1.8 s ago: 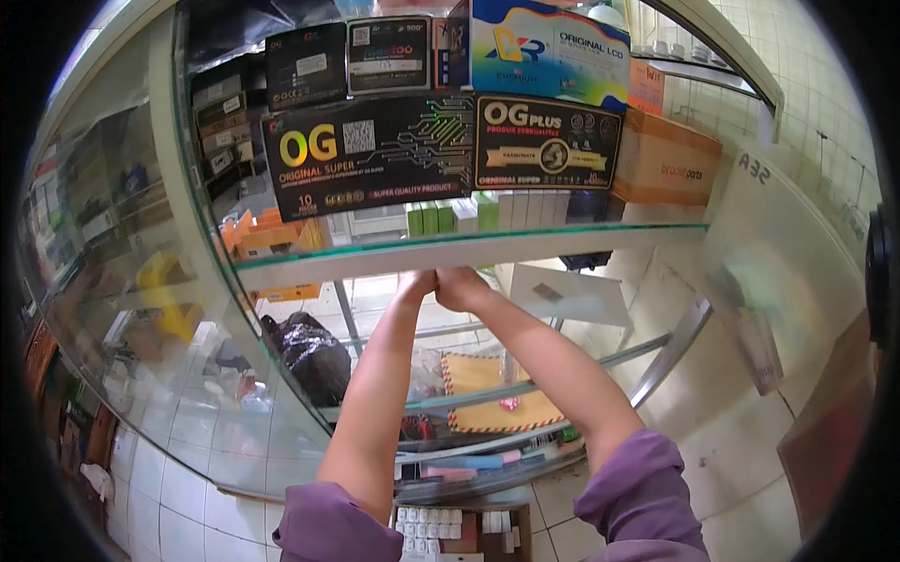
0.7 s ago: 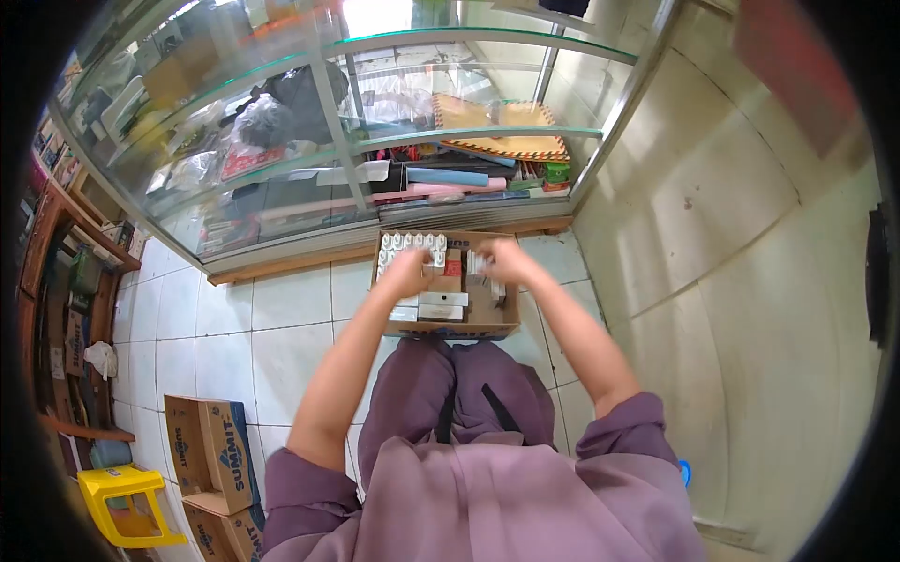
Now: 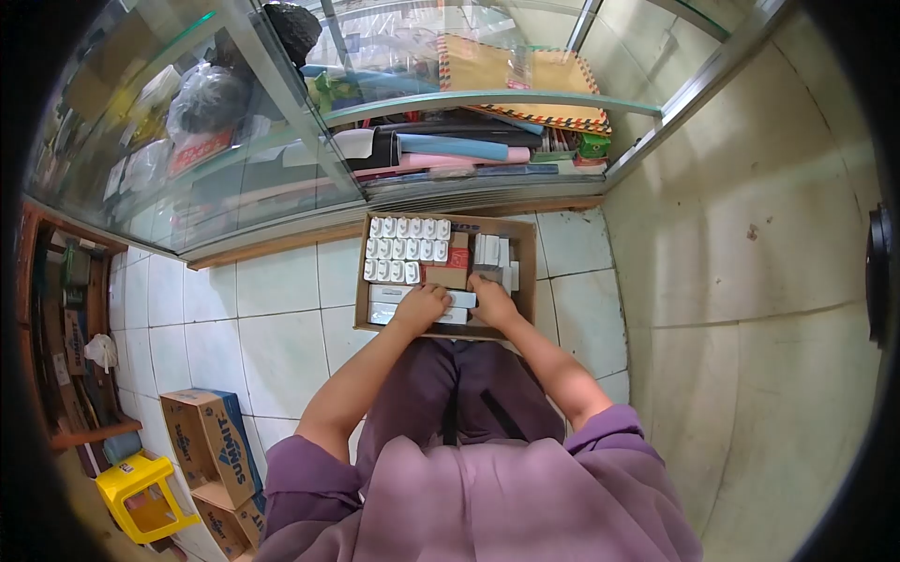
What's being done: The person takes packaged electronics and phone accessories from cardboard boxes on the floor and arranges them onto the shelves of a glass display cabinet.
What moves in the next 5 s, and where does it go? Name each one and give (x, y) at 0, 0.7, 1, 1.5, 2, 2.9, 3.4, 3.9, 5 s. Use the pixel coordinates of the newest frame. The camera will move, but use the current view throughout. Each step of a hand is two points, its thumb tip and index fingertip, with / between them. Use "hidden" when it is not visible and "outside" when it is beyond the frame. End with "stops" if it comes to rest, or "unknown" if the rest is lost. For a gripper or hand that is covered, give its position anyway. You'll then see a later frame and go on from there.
white product box with black picture: (447, 316) (451, 315) (477, 314) (343, 197) (223, 138) (318, 161) hidden outside outside
grey-white product box with black hang tab: (458, 299) (481, 297) (511, 282) (600, 199) hidden (517, 85) hidden outside outside
left hand: (436, 311)/(445, 302) (434, 321)/(445, 293) (464, 331)/(454, 303) (308, 157)/(274, 145) (142, 53)/(156, 98) (558, 487)/(134, 167) unknown
right hand: (475, 308)/(474, 288) (510, 302)/(507, 290) (540, 303)/(550, 282) (675, 184)/(696, 145) unknown

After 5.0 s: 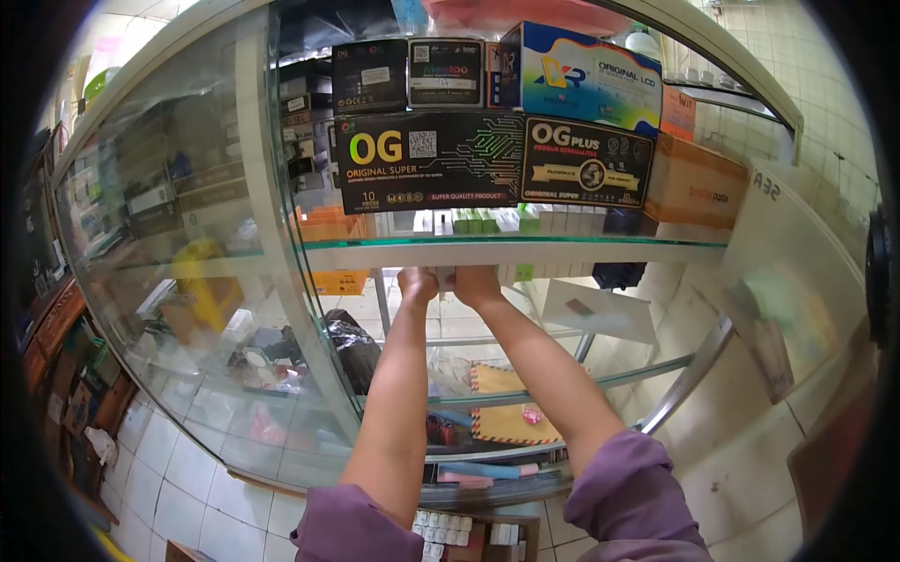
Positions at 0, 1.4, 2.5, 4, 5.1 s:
pair of small white accessory boxes: (457, 538) (457, 538) (468, 546) (503, 342) (526, 280)
left hand: (434, 271)/(424, 248) outside (462, 552)/(465, 545) (500, 364)/(478, 327) (517, 292)/(507, 285)
right hand: (451, 277)/(456, 250) (479, 559)/(487, 544) (465, 560)/(472, 543) (508, 370)/(526, 334) (535, 290)/(536, 291)

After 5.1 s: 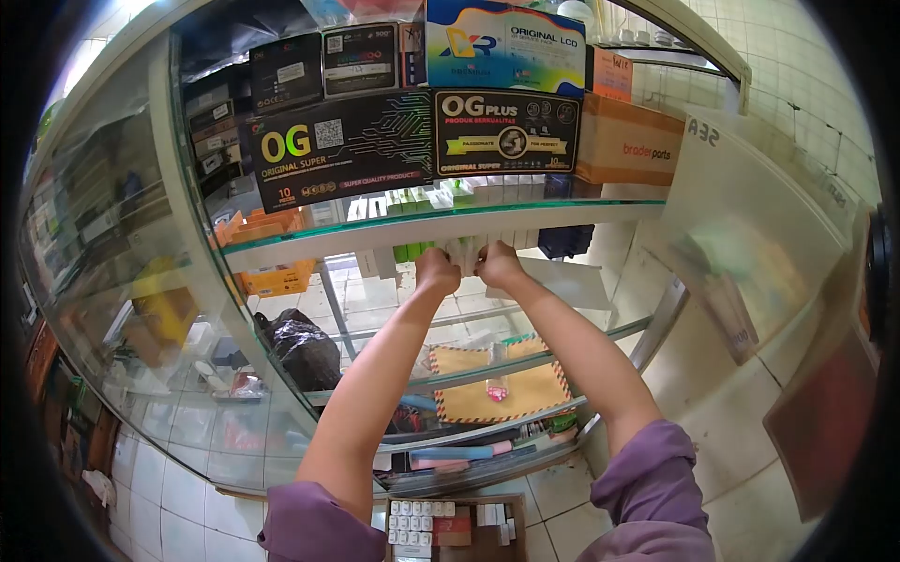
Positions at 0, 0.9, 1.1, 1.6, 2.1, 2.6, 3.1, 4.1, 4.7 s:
pair of small white accessory boxes: (419, 538) (419, 538) (419, 538) (419, 538) (422, 539) (427, 538) (434, 541) (455, 368) (436, 321)
left hand: (458, 269)/(448, 264) (470, 411)/(455, 389) (440, 533)/(432, 519) outside/(404, 555) (423, 558)/(408, 544) (427, 558)/(413, 545) (431, 558)/(418, 542) (444, 410)/(429, 394) (421, 352)/(409, 336)
right hand: (477, 266)/(479, 266) (506, 421)/(503, 408) (508, 518)/(505, 509) (445, 557)/(444, 549) (432, 557)/(438, 536) (435, 554)/(438, 535) (441, 554)/(444, 540) (473, 405)/(480, 376) (464, 352)/(461, 330)

